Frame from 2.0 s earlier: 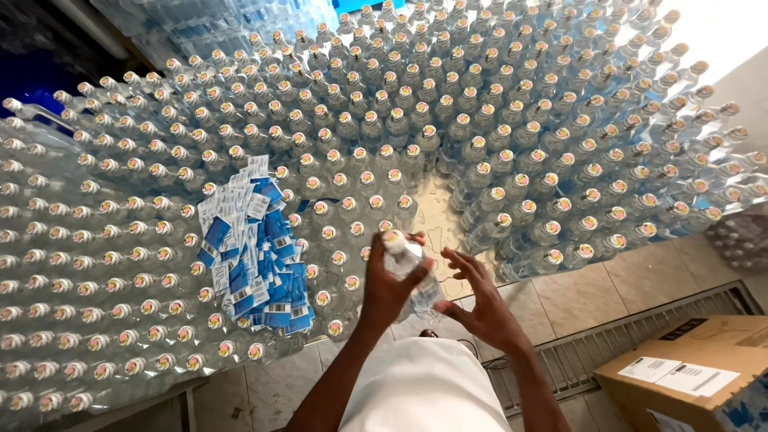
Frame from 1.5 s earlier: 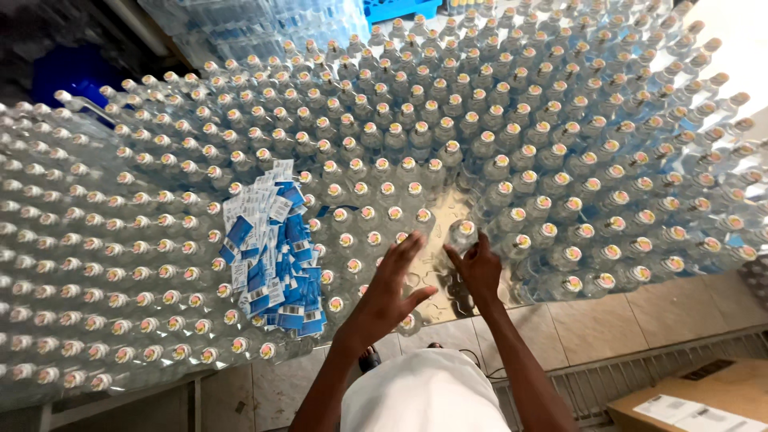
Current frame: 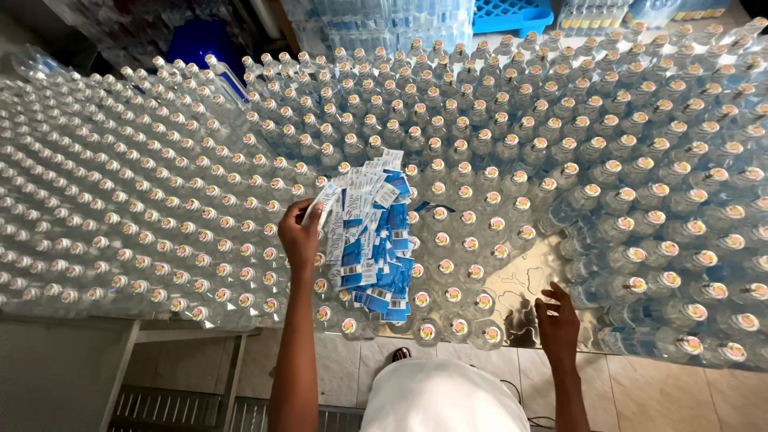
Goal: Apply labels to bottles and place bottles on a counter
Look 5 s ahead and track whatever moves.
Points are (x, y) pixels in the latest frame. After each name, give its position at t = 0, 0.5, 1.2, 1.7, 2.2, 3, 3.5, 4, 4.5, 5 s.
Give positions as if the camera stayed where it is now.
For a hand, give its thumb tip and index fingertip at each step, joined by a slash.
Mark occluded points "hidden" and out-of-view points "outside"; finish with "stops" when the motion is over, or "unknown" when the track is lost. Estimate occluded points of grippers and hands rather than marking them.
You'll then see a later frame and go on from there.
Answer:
clear capped bottle: (515, 245) (516, 253) (561, 321) (514, 336) (501, 335) (530, 317) (551, 316) (558, 317) (609, 352) (610, 336)
blue-white label sleeve: (322, 202) (423, 287) (472, 301) (475, 286) (460, 285) (533, 333) (560, 345) (570, 348) hidden hidden
left hand: (319, 205)/(316, 202) (425, 295)/(411, 260) (470, 299)/(467, 291) (465, 285)/(463, 275) (446, 272)/(446, 274) (549, 364)/(524, 305) (564, 305)/(562, 284) (562, 298)/(563, 282) (643, 385)/(635, 332) (553, 381)/(555, 335)
right hand: (540, 302)/(551, 284) (508, 270)/(529, 239) (550, 343)/(568, 311) (510, 363)/(526, 324) (498, 363)/(514, 323) (550, 362)/(564, 297) (554, 359)/(566, 304) (568, 369)/(568, 312) (574, 367)/(593, 334) (585, 334)/(623, 335)

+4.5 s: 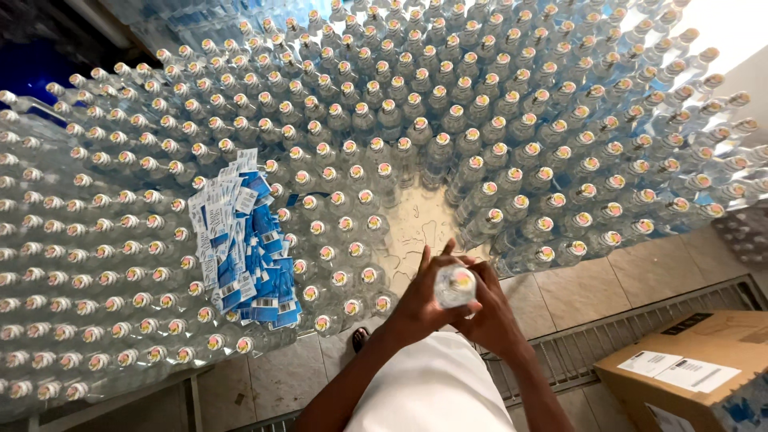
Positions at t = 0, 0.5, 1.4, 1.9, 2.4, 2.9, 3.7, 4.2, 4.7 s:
clear capped bottle: (455, 289) (486, 267) hidden hidden hidden hidden hidden hidden hidden
clear capped bottle: (404, 162) (404, 162) (404, 162) (404, 162) (411, 182) (416, 202) (415, 209) stops
left hand: (479, 311)/(473, 263) (422, 330)/(421, 286) (264, 323)/(265, 299) (291, 334)/(292, 308) (411, 345)/(418, 321) (414, 349)/(408, 310) (403, 338)/(409, 320) (248, 306)/(249, 288) (212, 268)/(191, 252)
right hand: (446, 309)/(452, 274) (469, 271)/(500, 260) (411, 120)/(417, 108) (408, 139)/(414, 144) (393, 165)/(401, 155) (405, 183)/(418, 174) (427, 209)/(427, 195) (429, 229)/(431, 222) (426, 256)/(422, 250)

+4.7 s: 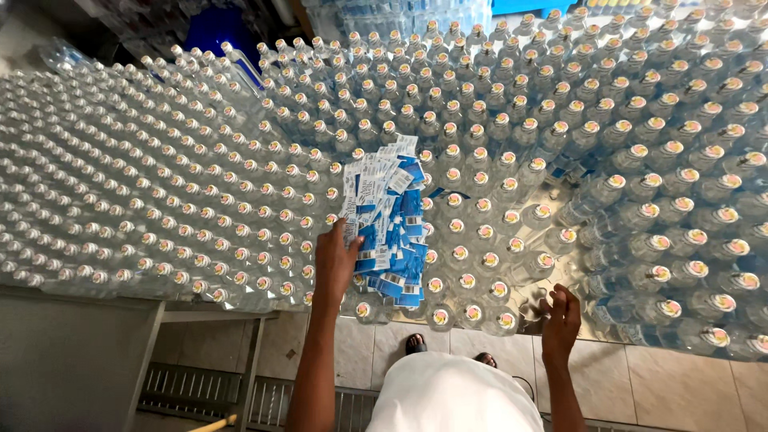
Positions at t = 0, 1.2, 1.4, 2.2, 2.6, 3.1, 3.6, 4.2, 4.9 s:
clear capped bottle: (556, 244) (555, 250) (570, 256) (507, 308) (477, 292) (490, 286) (525, 291) (593, 293) (593, 216)
blue-white label sleeve: hidden (406, 266) (444, 270) (482, 268) (486, 312) (504, 321) (540, 329) hidden hidden
left hand: (360, 238)/(345, 218) (402, 272)/(393, 256) (429, 258)/(432, 267) (480, 276)/(470, 252) (487, 335)/(481, 291) (490, 253)/(499, 239) (532, 262)/(530, 246) (611, 325)/(595, 254) (374, 302)/(375, 279)
right hand: (562, 295)/(555, 287) (545, 266)/(554, 235) (554, 269)/(581, 252) (499, 326)/(527, 279) (480, 343)/(521, 268) (490, 338)/(525, 280) (527, 345)/(558, 284) (571, 300)/(614, 288) (575, 231)/(606, 229)

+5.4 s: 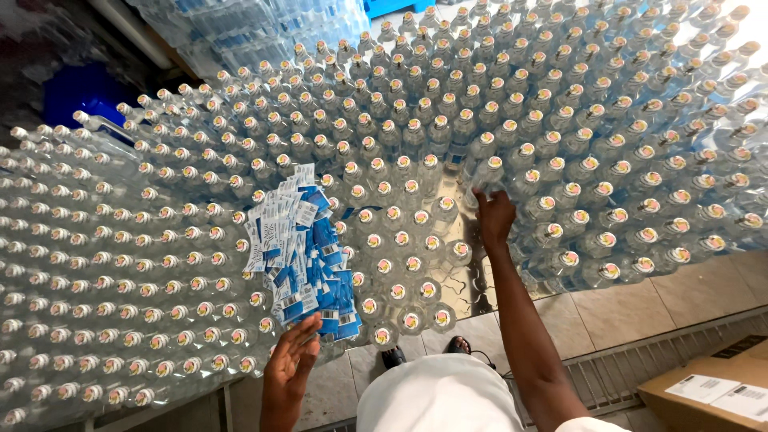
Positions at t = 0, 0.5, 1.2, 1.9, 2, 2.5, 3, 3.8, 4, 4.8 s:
clear capped bottle: (455, 259) (455, 259) (455, 259) (455, 259) (455, 259) (458, 258) (476, 267) (426, 303) (432, 295) (427, 275)
blue-white label sleeve: hidden hidden (291, 302) (341, 301) (354, 299) (334, 316) (356, 292) (403, 286) (422, 286) (448, 307)
left hand: (316, 346)/(315, 319) (308, 327)/(302, 306) (283, 321)/(282, 308) (339, 314)/(338, 308) (351, 313)/(345, 304) (340, 318)/(326, 310) (356, 292)/(343, 285) (395, 292)/(373, 259) (419, 300)/(402, 269) (417, 249)/(394, 224)
right hand: (475, 187)/(489, 194) (476, 208)/(475, 203) (492, 276)/(486, 269) (483, 280)/(484, 263) (472, 289)/(478, 253) (450, 278)/(461, 245) (475, 295)/(486, 257) (438, 335)/(447, 277) (442, 334)/(456, 268) (456, 321)/(465, 258)

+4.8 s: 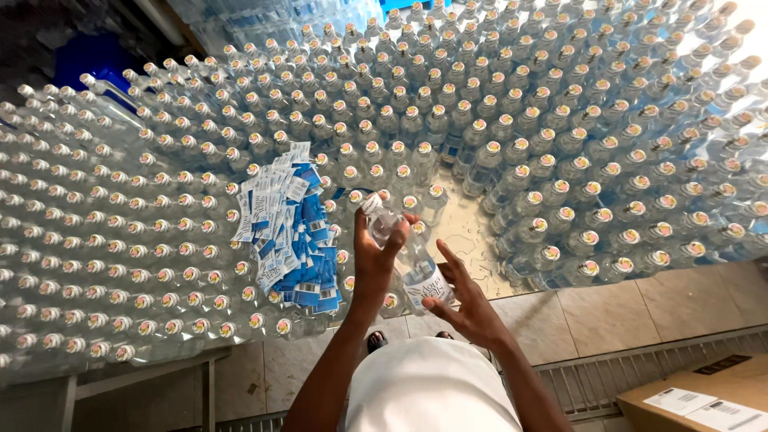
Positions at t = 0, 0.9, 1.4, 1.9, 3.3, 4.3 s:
clear capped bottle: (407, 253) (435, 250) (479, 223) (479, 187) (478, 186) hidden
blue-white label sleeve: (425, 286) (443, 275) hidden hidden hidden hidden
clear capped bottle: (432, 205) (432, 205) (432, 205) (432, 205) (432, 205) (423, 254)
blue-white label sleeve: hidden hidden hidden hidden (235, 211) (373, 225)
left hand: (398, 225)/(379, 201) (452, 244)/(423, 202) (413, 263)/(399, 211) (256, 295)/(259, 269) (226, 217)/(224, 210) (365, 238)/(370, 239)
right hand: (432, 301)/(447, 241) (448, 294)/(463, 237) (463, 234)/(497, 222) (467, 194)/(500, 188) (446, 234)/(454, 202) (430, 279)/(437, 240)

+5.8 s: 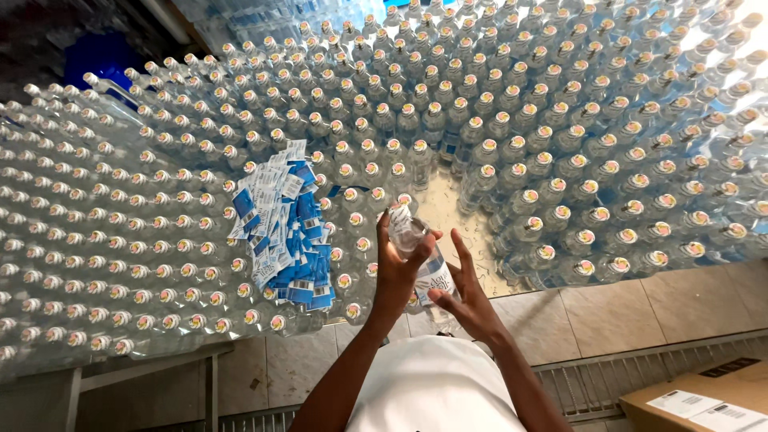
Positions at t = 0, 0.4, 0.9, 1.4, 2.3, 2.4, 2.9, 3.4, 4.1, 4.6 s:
clear capped bottle: (420, 257) (425, 254) (430, 262) (479, 267) (485, 211) stops
blue-white label sleeve: (433, 283) (445, 286) (447, 291) hidden hidden hidden hidden hidden hidden hidden
clear capped bottle: (410, 237) (410, 237) (410, 237) (410, 237) (410, 237) (410, 237) (410, 237) (410, 237) (441, 253) (426, 294)
blue-white label sleeve: hidden hidden hidden hidden hidden hidden (310, 218) (365, 256) (354, 265) (368, 263)
left hand: (435, 239)/(399, 207) (428, 232)/(394, 201) (440, 241)/(405, 201) (474, 302)/(467, 246) (322, 231)/(307, 212) (324, 223)/(298, 196) (300, 211)/(293, 204) (373, 262)/(360, 239) (347, 261)/(347, 269) (358, 252)/(361, 265)
right hand: (425, 294)/(454, 231) (442, 301)/(455, 237) (447, 314)/(457, 255) (468, 283)/(489, 279) (464, 240)/(494, 224) (460, 253)/(488, 236) (461, 273)/(465, 257) (427, 264)/(432, 223) (440, 274)/(459, 247) (432, 315)/(439, 276)

